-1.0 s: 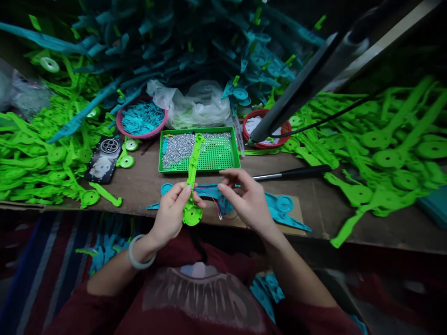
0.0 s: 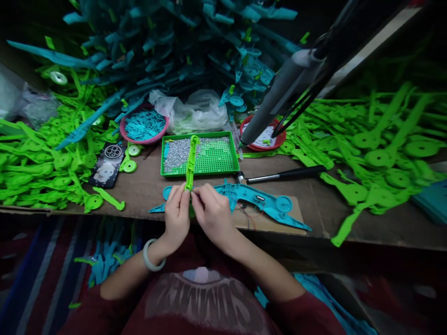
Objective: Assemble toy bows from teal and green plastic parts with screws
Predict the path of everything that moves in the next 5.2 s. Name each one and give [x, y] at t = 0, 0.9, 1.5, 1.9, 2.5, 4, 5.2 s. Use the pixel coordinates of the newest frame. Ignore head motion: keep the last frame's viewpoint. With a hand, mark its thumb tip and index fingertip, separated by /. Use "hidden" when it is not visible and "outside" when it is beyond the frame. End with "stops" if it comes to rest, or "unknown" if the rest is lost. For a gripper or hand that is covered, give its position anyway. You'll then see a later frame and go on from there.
green plastic bow limb half, hollow side showing: [190, 177] [181, 176] [185, 178] [187, 177] [188, 181] [198, 176] [200, 169]
left hand: [188, 191]/[195, 186] [187, 185]/[189, 181] [192, 191]/[191, 180] [197, 192]/[196, 178] [198, 196]/[191, 182] [197, 188]/[210, 164] [197, 178]/[202, 184]
right hand: [195, 194]/[192, 201] [191, 210]/[185, 198] [195, 217]/[188, 208] [198, 220]/[193, 210] [204, 226]/[197, 216] [203, 162]/[204, 168] [209, 178]/[199, 174]

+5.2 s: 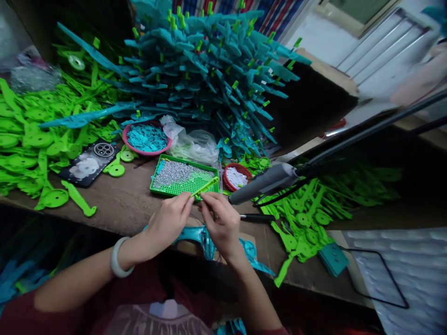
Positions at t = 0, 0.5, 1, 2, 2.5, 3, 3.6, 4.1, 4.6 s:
green plastic bow limb half, hollow side showing: [198, 194] [197, 202] [200, 206] [161, 182] [138, 202] [140, 199] [146, 203] [148, 207] [149, 206]
left hand: [193, 200]/[193, 207] [192, 208]/[193, 212] [194, 214]/[195, 217] [163, 172]/[166, 177] [145, 197]/[141, 199] [143, 196]/[138, 199] [149, 198]/[145, 204] [141, 226]/[156, 219] [142, 219]/[153, 211]
right hand: [205, 203]/[198, 198] [205, 209]/[199, 205] [205, 210]/[204, 208] [191, 235]/[192, 210] [202, 221]/[202, 206] [171, 222]/[166, 219] [176, 231]/[169, 224] [171, 234]/[164, 229] [172, 230]/[170, 234]

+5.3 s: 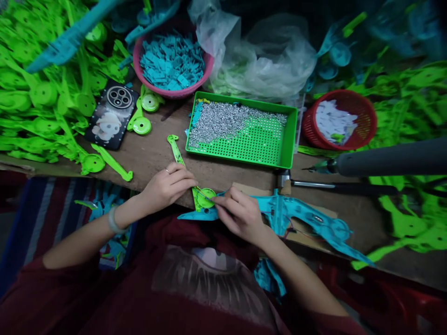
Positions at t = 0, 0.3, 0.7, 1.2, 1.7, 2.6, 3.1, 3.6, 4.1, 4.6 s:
green plastic bow limb half, hollow side showing: [184, 170] [184, 170] [183, 170] [185, 172] [185, 171] [185, 171] [188, 173] [188, 172] [176, 164] [178, 163]
teal plastic bow body with wires: [279, 210] [279, 210] [279, 210] [279, 210] [279, 210] [279, 210] [285, 217] [279, 214] [254, 205] [256, 203]
left hand: [190, 186]/[196, 184] [186, 191]/[196, 188] [197, 189]/[193, 189] [195, 194]/[199, 193] [195, 194]/[200, 193] [193, 195]/[198, 193] [206, 204]/[200, 196] [203, 205]/[207, 202] [186, 198]/[193, 198] [199, 202]/[203, 198]
right hand: [218, 204]/[212, 201] [216, 205]/[211, 202] [217, 198]/[219, 204] [220, 207]/[217, 204] [221, 208]/[216, 202] [218, 206]/[215, 204] [222, 211]/[212, 205] [227, 208]/[213, 200] [211, 202]/[204, 195] [222, 200]/[211, 192]

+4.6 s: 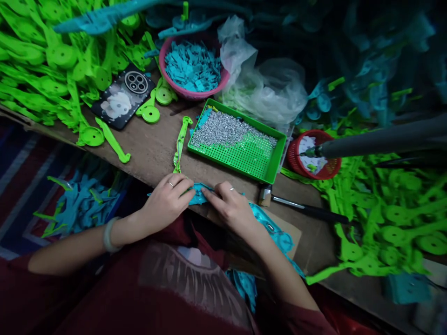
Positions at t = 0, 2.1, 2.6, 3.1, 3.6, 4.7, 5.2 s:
green plastic bow limb half, hollow side showing: [177, 156] hidden [177, 158] [177, 158] [171, 160] [174, 172] [173, 164]
clear curved plastic blade: hidden hidden hidden [196, 219] [154, 159] [165, 165] [165, 165]

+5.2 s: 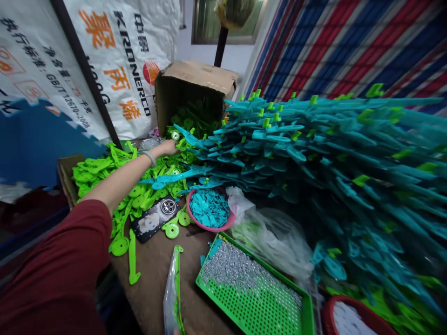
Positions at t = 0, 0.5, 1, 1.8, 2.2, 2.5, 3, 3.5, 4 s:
green plastic bow limb half, hollow side showing: [177, 296] [178, 300] [170, 322] [182, 295] hidden hidden hidden hidden hidden
clear curved plastic blade: [169, 293] [169, 293] [169, 293] [173, 291] [177, 289] [177, 291] [180, 294] [163, 301] [157, 299]
green plastic bow limb cover, smooth side showing: [179, 145] [132, 134] [156, 308] [178, 300] [179, 299] [181, 296] [186, 302] [173, 306] [169, 300]
left hand: [183, 149]/[180, 148] [138, 134]/[136, 136] outside [153, 334]/outside outside outside outside [174, 330]/[178, 308] [178, 329]/[174, 315]
right hand: [175, 326]/[163, 303] outside/[170, 329] outside outside outside outside outside outside outside

